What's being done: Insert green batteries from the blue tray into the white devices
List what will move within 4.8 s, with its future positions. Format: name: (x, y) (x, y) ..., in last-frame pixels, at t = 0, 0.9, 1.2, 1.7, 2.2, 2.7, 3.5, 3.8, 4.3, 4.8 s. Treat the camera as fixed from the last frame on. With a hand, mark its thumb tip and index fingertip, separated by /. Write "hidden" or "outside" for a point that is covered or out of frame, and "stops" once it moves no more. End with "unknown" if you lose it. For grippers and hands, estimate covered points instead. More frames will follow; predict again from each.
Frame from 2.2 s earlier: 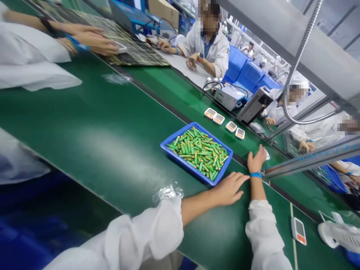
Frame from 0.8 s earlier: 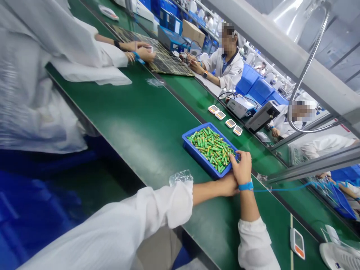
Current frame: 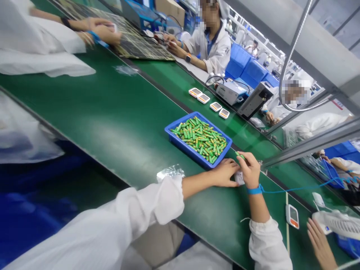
white device with orange trim: hidden (243, 178) (240, 179) (241, 181) (239, 182) (240, 181) (293, 210) (302, 224) (305, 227) (305, 227)
white device with orange trim: (318, 200) (318, 200) (318, 200) (318, 200) (318, 200) (318, 200) (318, 200) (318, 200) (293, 174) (305, 181)
white device with orange trim: hidden (324, 200) (324, 200) (324, 200) (324, 200) (324, 200) (324, 200) (324, 200) (324, 200) (310, 186)
bunch of green batteries: (241, 156) (247, 178) (245, 178) (245, 183) (243, 183) (242, 184) hidden hidden hidden hidden
right hand: (238, 157)/(236, 155) (251, 181)/(246, 179) (245, 186)/(242, 181) (250, 185)/(247, 175) (246, 183)/(243, 180) (245, 193)/(242, 178) (289, 217)/(289, 205) (295, 225)/(296, 212) (279, 172)/(288, 173) (294, 182)/(304, 183)

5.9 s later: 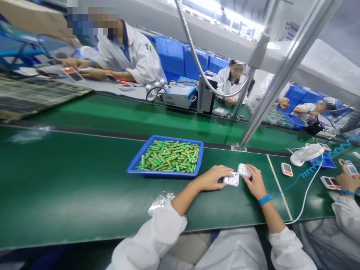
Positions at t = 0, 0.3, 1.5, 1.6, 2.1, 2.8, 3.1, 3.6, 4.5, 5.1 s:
white device with orange trim: (244, 170) (225, 166) (223, 164) (224, 163) (227, 163) (226, 162) (229, 163) (229, 165) (228, 165) hidden
bunch of green batteries: hidden hidden (224, 147) (235, 153) (232, 164) (229, 163) (231, 163) (231, 165) (230, 165) hidden
left hand: (225, 185)/(234, 178) (230, 187)/(236, 180) (228, 175)/(230, 170) (226, 173)/(228, 169) (224, 173)/(226, 169) (223, 173)/(225, 170) (222, 173)/(224, 169) (224, 173)/(225, 165) (224, 173)/(226, 165) (233, 188)/(237, 181)
right hand: (243, 175)/(243, 166) (237, 165)/(232, 162) (223, 151)/(221, 149) (233, 155)/(232, 153) (232, 166)/(229, 165) (233, 170)/(225, 165) (233, 166)/(229, 161) (231, 164)/(231, 163) (236, 170)/(227, 166) (194, 162)/(192, 158)

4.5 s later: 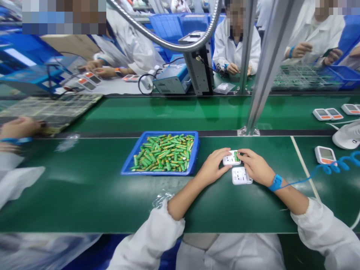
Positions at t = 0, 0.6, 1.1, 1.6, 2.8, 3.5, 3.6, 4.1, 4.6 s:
bunch of green batteries: hidden hidden (186, 153) (196, 152) (248, 175) (250, 173) (251, 173) (251, 180) (249, 180)
left hand: (231, 166)/(232, 155) (242, 185)/(248, 176) (241, 178)/(245, 172) (240, 179)/(243, 174) (237, 183)/(241, 179) (237, 188)/(238, 179) (234, 187)/(237, 182) (234, 192)/(235, 185) (238, 191)/(237, 184)
right hand: (246, 162)/(234, 157) (189, 157)/(188, 152) (188, 154)/(183, 157) (199, 155)/(198, 150) (250, 180)/(246, 174) (256, 178)/(250, 169) (256, 177)/(251, 170) (257, 177)/(253, 177) (249, 178)/(251, 177)

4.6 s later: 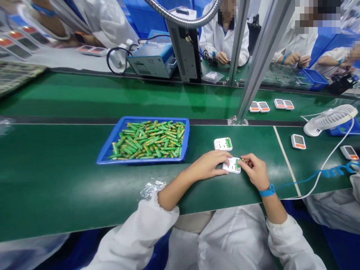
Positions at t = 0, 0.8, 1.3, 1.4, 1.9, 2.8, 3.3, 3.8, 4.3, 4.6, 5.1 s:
white device with orange trim: (232, 165) (233, 161) (233, 162) (233, 161) (241, 164) (248, 151) (251, 152) (266, 148) (292, 147) (297, 147) (297, 147)
white device with orange trim: (223, 144) (223, 144) (223, 144) (223, 144) (223, 144) (235, 160) (235, 156) (255, 154) (282, 147) (290, 147) (288, 147)
bunch of green batteries: (238, 164) (239, 160) (240, 161) (239, 160) (246, 166) hidden hidden hidden hidden hidden hidden
left hand: (229, 173)/(228, 168) (231, 170)/(230, 164) (230, 169)/(230, 165) (230, 169)/(231, 164) (235, 171)/(241, 159) (223, 164)/(237, 160) (234, 170)/(233, 144) (258, 156)/(263, 146) (287, 157)/(288, 144) (292, 146)/(290, 135) (244, 125)/(250, 126)
right hand: (238, 162)/(240, 161) (244, 162)/(239, 154) (249, 170)/(237, 159) (248, 169)/(237, 160) (242, 168)/(240, 158) (251, 164)/(243, 153) (258, 161)/(254, 150) (272, 168)/(268, 165) (263, 169)/(261, 168) (266, 166)/(261, 167) (272, 151)/(263, 146)

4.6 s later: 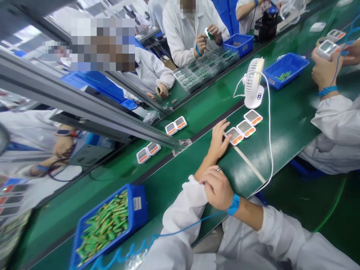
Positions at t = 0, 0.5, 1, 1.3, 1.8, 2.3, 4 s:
white device with orange trim: hidden (237, 86) (237, 86) (237, 86) (237, 86) (237, 86) (212, 114)
left hand: (231, 136)/(230, 123) (174, 151)/(188, 143) (13, 215)/(65, 165) outside outside outside (190, 180)/(189, 165)
right hand: (207, 181)/(199, 188) (202, 164)/(200, 159) (45, 184)/(23, 151) outside outside outside (204, 121)/(210, 111)

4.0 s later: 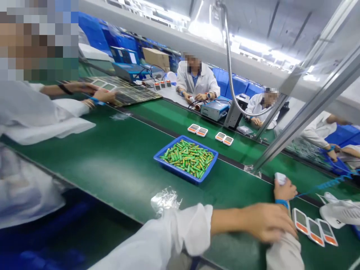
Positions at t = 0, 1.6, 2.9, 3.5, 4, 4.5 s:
white device with orange trim: (280, 178) (239, 186) (235, 187) stops
bunch of green batteries: hidden (238, 168) (245, 184) (244, 186) (245, 184) (243, 186)
left hand: (278, 220)/(281, 209) (237, 193)/(237, 182) stops
right hand: (278, 179)/(286, 178) (235, 171)/(236, 168) (243, 186)/(242, 183) (242, 187)/(241, 185) (243, 186)/(244, 181) (241, 187)/(241, 187)

